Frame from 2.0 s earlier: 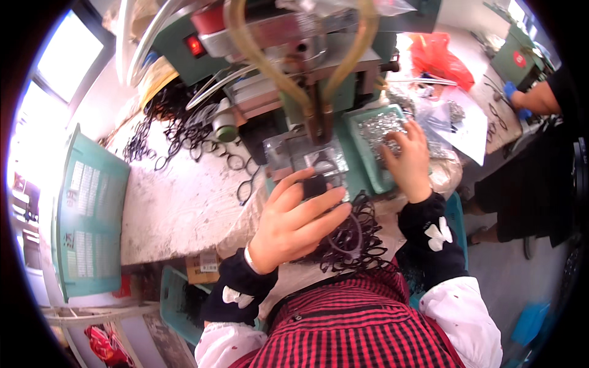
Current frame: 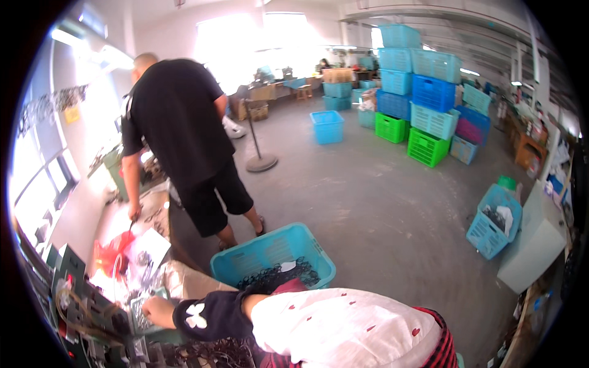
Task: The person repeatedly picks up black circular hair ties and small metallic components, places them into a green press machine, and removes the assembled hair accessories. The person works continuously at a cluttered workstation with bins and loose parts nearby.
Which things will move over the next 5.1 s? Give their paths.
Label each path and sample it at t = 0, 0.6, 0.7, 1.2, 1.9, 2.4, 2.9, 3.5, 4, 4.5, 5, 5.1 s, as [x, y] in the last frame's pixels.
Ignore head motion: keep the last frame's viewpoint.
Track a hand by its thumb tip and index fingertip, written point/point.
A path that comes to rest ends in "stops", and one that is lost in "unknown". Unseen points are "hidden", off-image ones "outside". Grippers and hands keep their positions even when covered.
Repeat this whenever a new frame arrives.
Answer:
dark eyeglass frame: hidden outside outside [101, 357] [154, 338] [153, 339] [152, 342] [152, 343] [153, 342] [153, 342] hidden hidden
left hand: outside outside outside [102, 363]/[102, 365] [184, 335]/[171, 324] [182, 335]/[171, 325] [182, 336]/[171, 327] outside/[168, 366] unknown
right hand: [150, 317]/[149, 318] [156, 315]/[153, 314] [153, 319]/[149, 318] [139, 343]/[127, 334] [166, 303]/[159, 298] [142, 302]/[142, 301] [140, 299]/[142, 299] [147, 310]/[145, 310] [155, 303]/[150, 301] [142, 330]/[132, 325] [134, 341]/[123, 334] [135, 342]/[123, 335]

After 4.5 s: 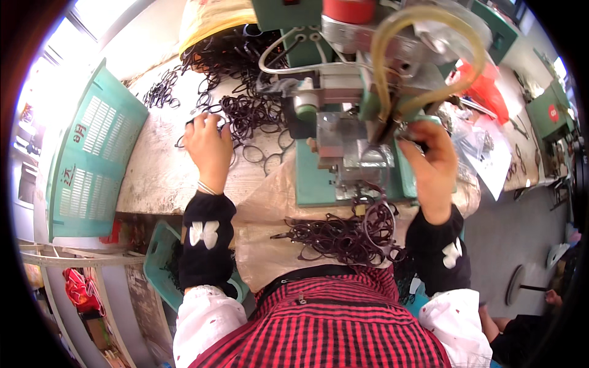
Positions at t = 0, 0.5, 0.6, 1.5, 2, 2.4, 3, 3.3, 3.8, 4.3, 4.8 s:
dark eyeglass frame: [279, 153] [273, 141] [240, 166] [383, 198] [381, 199] [381, 199] [381, 199] hidden hidden hidden hidden
dark eyeglass frame: hidden hidden hidden hidden hidden hidden [234, 153] [224, 152] [381, 203] stops
left hand: [235, 127]/[226, 125] [264, 150]/[258, 148] [249, 151]/[248, 152] [391, 166]/[398, 207] [297, 146]/[289, 130] [300, 140]/[295, 130] [222, 148]/[225, 134] [221, 149]/[220, 136] [369, 206]/[391, 201] [342, 190]/[340, 169] [323, 132]/[281, 102]
right hand: [403, 146]/[412, 128] [383, 137]/[395, 110] [382, 143]/[392, 110] [438, 146]/[441, 145] [435, 144]/[435, 137] [440, 151]/[439, 147] [388, 142]/[401, 122] [376, 142]/[387, 112] [423, 157]/[426, 150] [445, 151]/[446, 149] [433, 145]/[433, 140]

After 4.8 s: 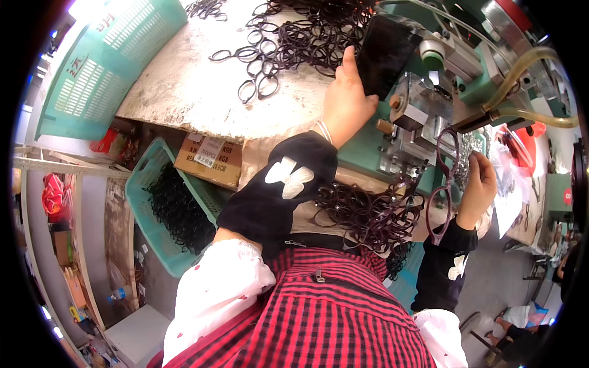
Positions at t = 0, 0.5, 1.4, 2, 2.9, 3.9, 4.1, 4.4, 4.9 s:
dark eyeglass frame: hidden hidden [381, 12] [403, 182] [428, 185] hidden hidden hidden hidden
dark eyeglass frame: hidden hidden hidden hidden hidden [415, 35] [410, 109] [446, 184] [442, 183]
left hand: [377, 97]/[347, 49] [281, 82]/[290, 74] [468, 20]/[468, 25] [418, 193]/[448, 193] [354, 89]/[343, 79] [433, 47]/[441, 25] [440, 118]/[456, 111] [424, 192]/[453, 192] [419, 207]/[447, 188]
right hand: [475, 157]/[475, 153] [474, 171]/[476, 164] [464, 139]/[477, 118] [468, 163]/[471, 163] [469, 162]/[472, 160] [458, 129]/[472, 111] [455, 157]/[469, 128] [466, 164]/[469, 163] [482, 163]/[483, 159]

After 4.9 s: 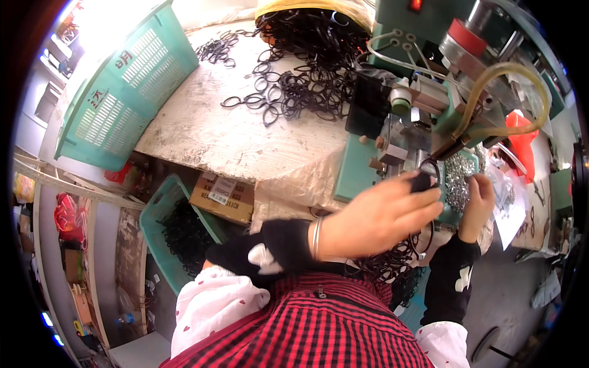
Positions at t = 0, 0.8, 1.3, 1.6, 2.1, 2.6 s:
dark eyeglass frame: hidden hidden [296, 131] [396, 97] [417, 206] [414, 207]
left hand: [410, 230]/[432, 211] [290, 98]/[293, 94] [283, 118]/[285, 111] [393, 77]/[406, 52] [421, 179]/[433, 204] [386, 189]/[390, 178]
right hand: [476, 182]/[477, 179] [470, 205]/[474, 200] [438, 160]/[448, 144] [437, 159]/[450, 136] [460, 185]/[465, 183] [467, 183]/[469, 179]

